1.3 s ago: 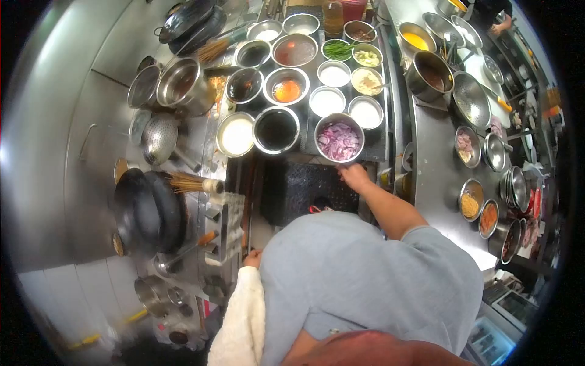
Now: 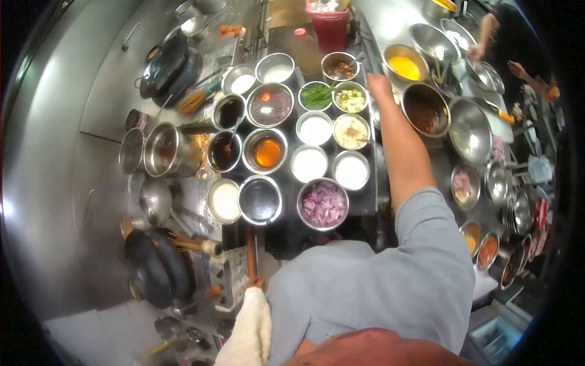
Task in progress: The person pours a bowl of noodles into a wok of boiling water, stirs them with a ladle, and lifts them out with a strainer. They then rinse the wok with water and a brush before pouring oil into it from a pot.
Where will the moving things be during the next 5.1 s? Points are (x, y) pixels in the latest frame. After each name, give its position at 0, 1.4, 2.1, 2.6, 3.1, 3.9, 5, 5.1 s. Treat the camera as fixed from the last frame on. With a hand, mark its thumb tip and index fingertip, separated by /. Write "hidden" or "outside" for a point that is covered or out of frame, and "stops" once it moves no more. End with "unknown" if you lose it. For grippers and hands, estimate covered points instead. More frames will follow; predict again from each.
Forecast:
left hand: (265, 274)/(262, 274) (282, 288)/(282, 289) (285, 284)/(284, 283) (283, 282)/(283, 282) (291, 244)/(288, 236) (305, 175)/(291, 167) (281, 260)/(279, 253) (274, 277)/(271, 273)
right hand: (365, 73)/(369, 76) (346, 70)/(349, 68) (315, 89)/(317, 87) (350, 105)/(350, 105) (363, 104)/(364, 106) (368, 162)/(367, 171) (375, 233)/(377, 231) (372, 242)/(373, 240)

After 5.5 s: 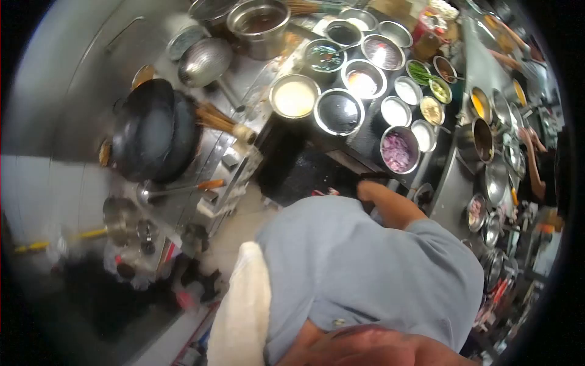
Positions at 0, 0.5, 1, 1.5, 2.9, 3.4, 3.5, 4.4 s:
shallow steel noodle bowl: (461, 255) (461, 255) (461, 255) (461, 255) (402, 178) (234, 189) (209, 194) (128, 174)
bunch of yellow noodles: (457, 259) (457, 259) (457, 259) (457, 259) (390, 174) (251, 164) (230, 163) (167, 158)
left hand: (255, 256)/(252, 254) (260, 255)/(255, 251) (266, 243)/(262, 243) (239, 190)/(240, 193) (388, 165)/(384, 157) (214, 179)/(231, 171) (196, 184)/(211, 174) (143, 171)/(153, 165)
right hand: (361, 194)/(362, 195) (283, 179)/(282, 176) (239, 168)/(247, 172) (272, 139)/(281, 144) (423, 201)/(429, 188) (246, 176)/(242, 160) (219, 175)/(218, 163) (142, 155)/(139, 148)

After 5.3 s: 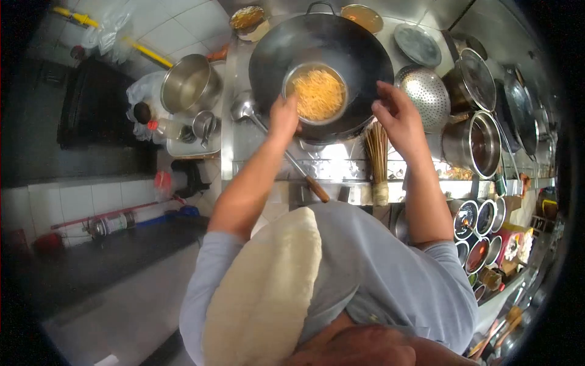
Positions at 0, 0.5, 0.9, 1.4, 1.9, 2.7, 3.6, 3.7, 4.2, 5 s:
shallow steel noodle bowl: (315, 93) (318, 52) (365, 131) outside outside outside hidden hidden hidden hidden
long steel ladle with wooden handle: (282, 149) (282, 149) (282, 149) (282, 149) (282, 149) (282, 149) (278, 144) (277, 143) (279, 115) (437, 53)
left hand: (295, 90)/(298, 94) (302, 59)/(297, 33) (333, 105)/(336, 102) (341, 265)/(346, 257) (326, 264)/(331, 257) (280, 233)/(286, 223) (286, 203)/(282, 198) (285, 208)/(281, 202) (266, 223)/(267, 218) (264, 252)/(263, 252)
right hand: (377, 103)/(380, 83) (398, 172)/(402, 158) (389, 196)/(390, 184) (354, 342)/(354, 339) (342, 360)/(346, 356) (344, 268)/(347, 262) (319, 185)/(322, 177) (316, 189)/(317, 185) (321, 185)/(321, 176) (441, 36)/(445, 40)

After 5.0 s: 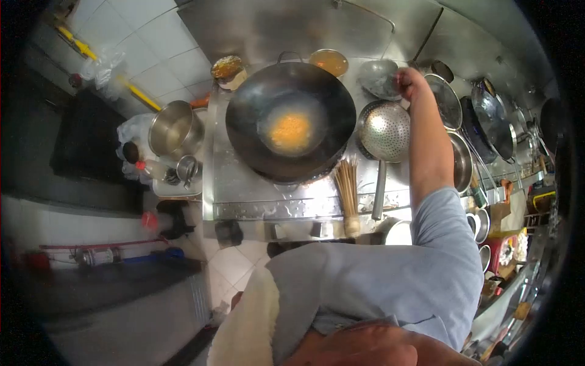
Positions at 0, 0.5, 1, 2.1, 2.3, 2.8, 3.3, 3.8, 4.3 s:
long steel ladle with wooden handle: (397, 85) (401, 85) (388, 62) (399, 80) (396, 81) (384, 66) (399, 105) (394, 120) (389, 152)
left hand: (246, 288)/(245, 288) (254, 288)/(252, 288) (259, 299)/(258, 298) (259, 300)/(259, 300) (261, 310)/(261, 311) (259, 298)/(257, 299) (236, 271)/(234, 271) (230, 228)/(217, 227) (222, 227)/(210, 224)
right hand: (399, 68)/(402, 71) (401, 92)/(404, 93) (396, 65)/(398, 69) (399, 93)/(402, 96) (392, 95)/(394, 98) (393, 78)/(391, 82) (399, 143)/(405, 133) (390, 183)/(401, 166) (368, 214)/(385, 198)

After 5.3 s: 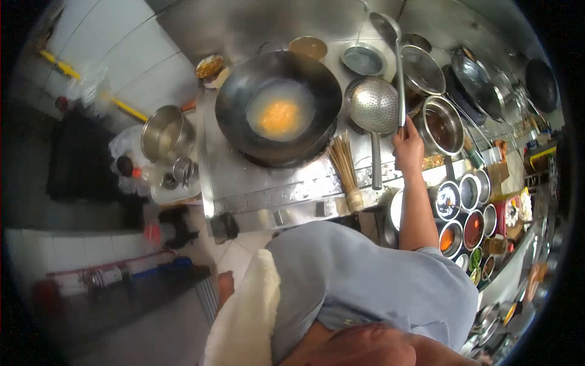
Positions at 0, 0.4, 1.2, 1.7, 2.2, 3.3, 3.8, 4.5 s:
long steel ladle with wooden handle: (400, 78) (392, 78) (308, 131) (306, 120) (309, 152) (303, 115) (319, 151) (324, 155)
left hand: (230, 268)/(229, 266) (265, 279)/(262, 277) (248, 263)/(246, 263) (246, 268)/(244, 269) (244, 264)/(241, 262) (251, 269)/(248, 269) (250, 266)/(249, 265) (248, 265)/(245, 263)
right hand: (399, 133)/(408, 116) (393, 127)/(400, 111) (349, 181)/(343, 157) (332, 167)/(332, 149) (354, 200)/(346, 186) (335, 166)/(331, 140) (336, 162)/(336, 163) (348, 185)/(344, 163)

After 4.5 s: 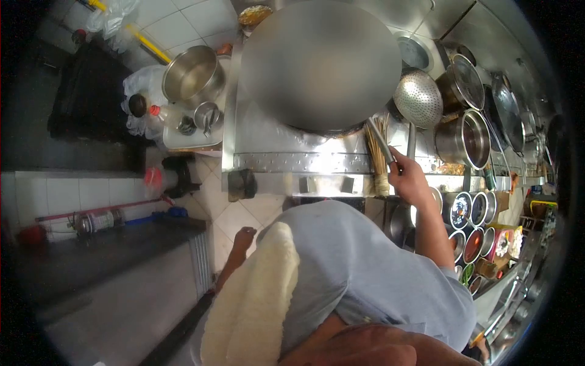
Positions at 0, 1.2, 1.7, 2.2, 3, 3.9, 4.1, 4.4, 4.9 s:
long steel ladle with wooden handle: (377, 133) (389, 123) (373, 141) (377, 132) (376, 131) (373, 129) (368, 88) (371, 127) (388, 121)
right hand: (394, 168)/(393, 146) (396, 163)/(392, 142) (397, 179)/(394, 156) (389, 169)/(389, 141) (392, 149)/(382, 139) (381, 153)/(382, 130) (382, 140)/(383, 119) (380, 140)/(375, 133) (396, 163)/(392, 136)

